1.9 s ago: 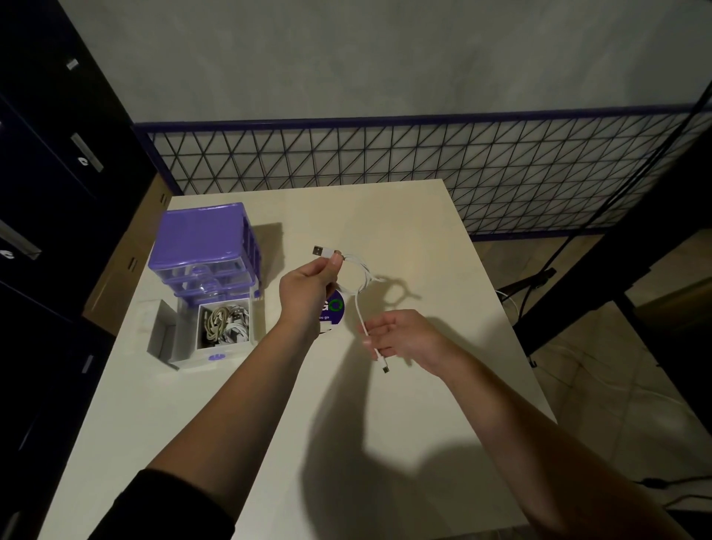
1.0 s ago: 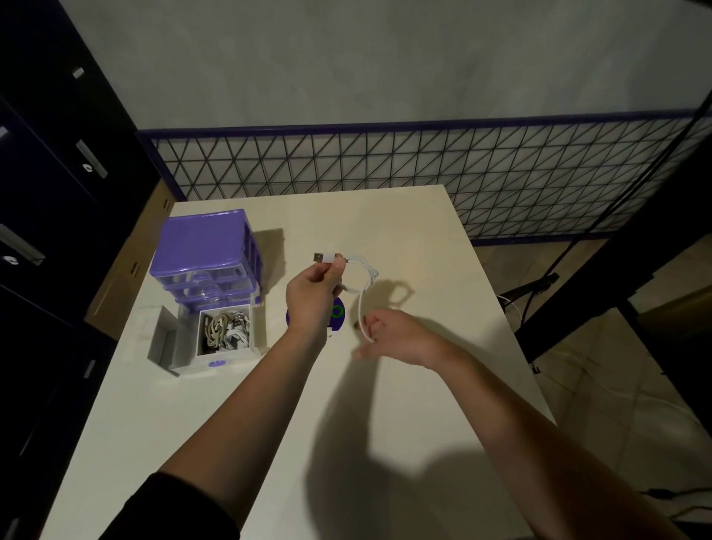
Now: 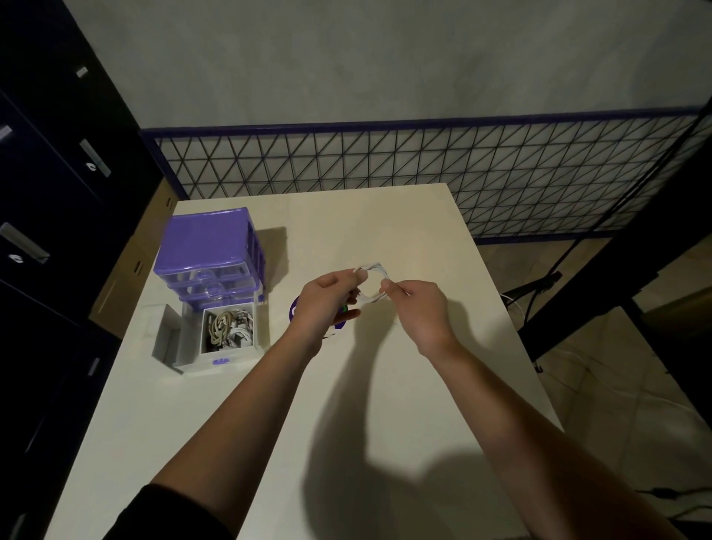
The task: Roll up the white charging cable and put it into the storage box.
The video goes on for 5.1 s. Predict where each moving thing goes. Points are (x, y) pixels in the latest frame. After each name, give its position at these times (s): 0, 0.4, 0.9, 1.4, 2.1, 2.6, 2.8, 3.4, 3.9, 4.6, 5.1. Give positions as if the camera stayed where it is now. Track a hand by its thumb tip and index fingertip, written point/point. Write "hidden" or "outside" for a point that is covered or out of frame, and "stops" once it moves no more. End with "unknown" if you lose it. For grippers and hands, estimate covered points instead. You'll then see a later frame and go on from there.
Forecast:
white USB charging cable: (372, 283) (368, 284) (367, 286) (357, 274) (370, 278) (368, 279) (371, 280) (351, 269) (360, 281) (360, 276) (359, 286)
left hand: (363, 273)/(365, 279) (351, 269)/(357, 285) (349, 276)/(358, 280) (332, 271)/(341, 269) (352, 276)/(356, 270) (348, 271)/(354, 270) (350, 272)/(355, 269) (330, 253)/(329, 247) (344, 270)/(345, 261) (342, 271)/(347, 263) (341, 285)/(357, 283)
right hand: (386, 278)/(390, 299) (385, 278)/(380, 293) (389, 277)/(377, 287) (410, 287)/(392, 287) (391, 278)/(379, 276) (375, 297)/(359, 295) (360, 296)/(355, 295) (370, 348)/(375, 338) (375, 349)/(367, 332) (376, 311)/(361, 313) (375, 293)/(372, 296)

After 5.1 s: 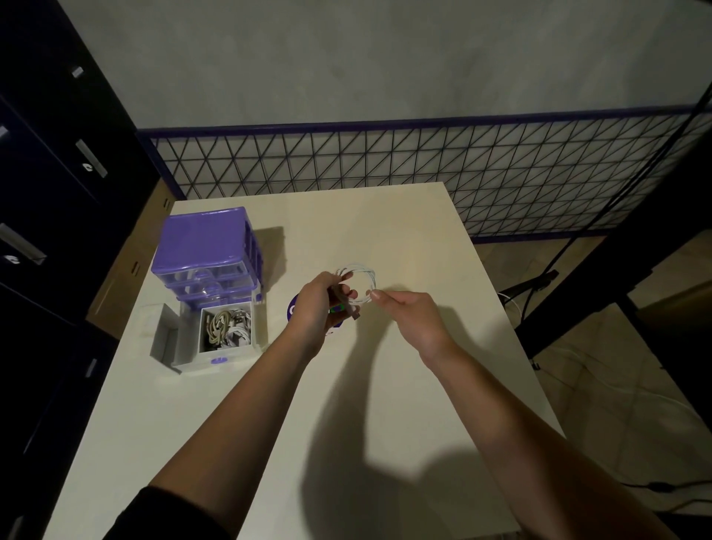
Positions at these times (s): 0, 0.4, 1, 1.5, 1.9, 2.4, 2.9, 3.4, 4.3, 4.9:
white USB charging cable: (356, 284) (356, 285) (355, 280) (368, 291) (357, 300) (353, 315) (364, 326) (364, 326) (370, 295) (352, 274)
left hand: (338, 283)/(354, 281) (336, 274)/(346, 288) (336, 270)/(347, 276) (341, 256)/(360, 267) (364, 277)/(362, 276) (352, 299)/(356, 298) (361, 314)/(373, 304) (365, 310)/(370, 301) (362, 285)/(365, 277) (335, 262)/(335, 254)
right hand: (373, 290)/(369, 293) (376, 286)/(371, 294) (380, 280)/(371, 287) (390, 273)/(388, 277) (379, 284)/(375, 294) (403, 284)/(389, 278) (396, 280)/(385, 277) (402, 278)/(388, 276) (372, 297)/(373, 275) (380, 302)/(385, 309)

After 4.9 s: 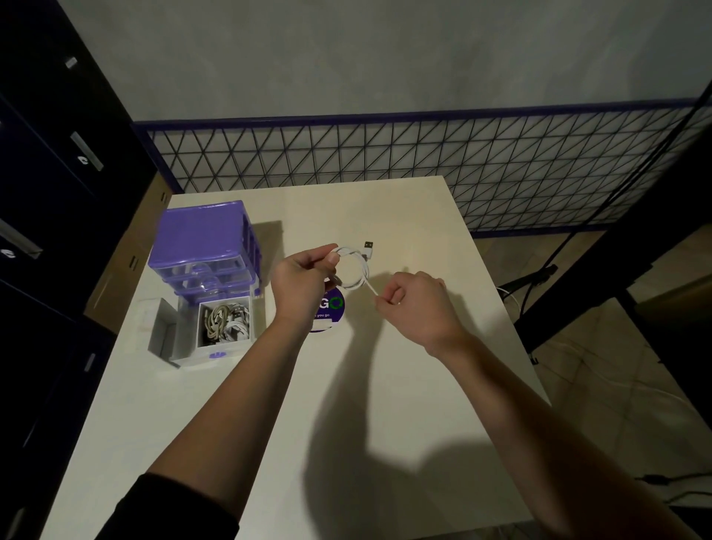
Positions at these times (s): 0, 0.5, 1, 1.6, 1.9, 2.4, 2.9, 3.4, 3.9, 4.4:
white USB charging cable: (350, 268) (359, 282) (362, 288) (374, 290) (375, 289) (370, 295) (374, 299) (369, 291) (374, 282) (373, 289)
left hand: (334, 256)/(333, 248) (340, 275)/(348, 262) (345, 273)/(348, 270) (363, 284)/(376, 276) (365, 287)/(374, 270) (360, 291)/(370, 277) (361, 301)/(369, 284) (357, 288)/(363, 276) (361, 276)/(367, 264) (360, 283)/(369, 273)
right hand: (379, 296)/(384, 304) (390, 295)/(378, 285) (400, 290)/(378, 282) (400, 285)/(383, 278) (384, 288)/(376, 278) (398, 278)/(386, 275) (394, 280)/(377, 276) (378, 286)/(372, 288) (376, 284)/(368, 265) (379, 294)/(385, 293)

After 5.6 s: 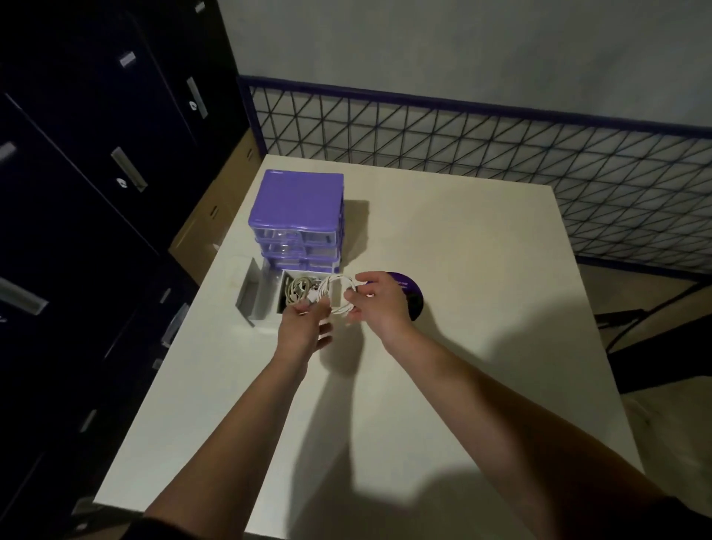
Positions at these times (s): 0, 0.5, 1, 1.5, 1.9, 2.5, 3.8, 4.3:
white USB charging cable: (336, 294) (296, 288) (290, 287) (290, 300) (288, 301) (288, 302) (295, 298) (294, 296)
left hand: (328, 299)/(327, 307) (275, 313)/(271, 304) (270, 307)/(270, 306) (269, 309)/(270, 307) (268, 309)/(270, 308) (269, 310)/(271, 309) (255, 283)/(257, 280) (241, 288)/(231, 296)
right hand: (345, 294)/(353, 280) (302, 281)/(297, 273) (287, 274)/(281, 272) (289, 288)/(279, 287) (295, 313)/(276, 286) (300, 304)/(276, 285) (307, 290)/(301, 277) (307, 275)/(300, 276)

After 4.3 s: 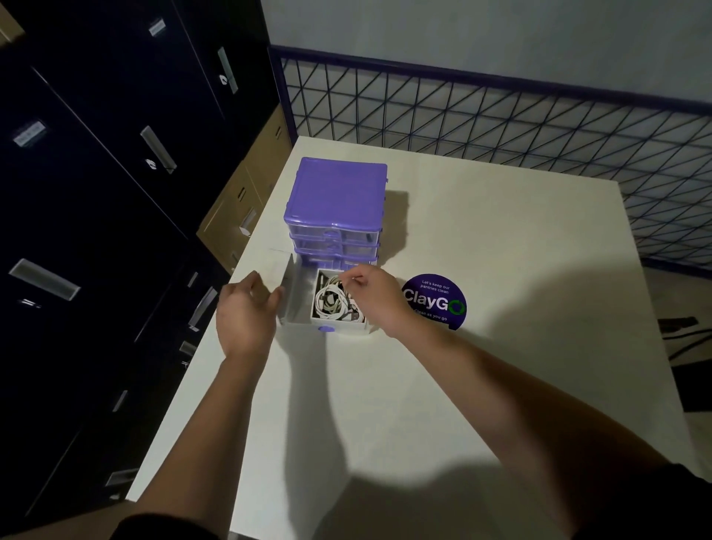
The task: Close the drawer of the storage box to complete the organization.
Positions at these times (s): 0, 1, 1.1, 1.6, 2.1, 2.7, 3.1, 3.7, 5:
small white box with hinged lid: (314, 295) (336, 279) (337, 277) (335, 277) (333, 278) (331, 285) (332, 284) (336, 288) (340, 291)
left hand: (276, 289)/(264, 297) (353, 290)/(305, 255) (353, 288)/(300, 257) (351, 286)/(301, 255) (350, 288)/(303, 254) (357, 304)/(300, 259) (363, 298)/(301, 259) (336, 285)/(311, 258) (333, 291)/(311, 264)
right hand: (347, 279)/(338, 279) (373, 271)/(363, 274) (373, 289)/(369, 284) (356, 317)/(359, 301) (375, 271)/(373, 276) (366, 269)/(371, 283) (360, 261)/(358, 280) (342, 277)/(349, 290) (353, 286)/(370, 288)

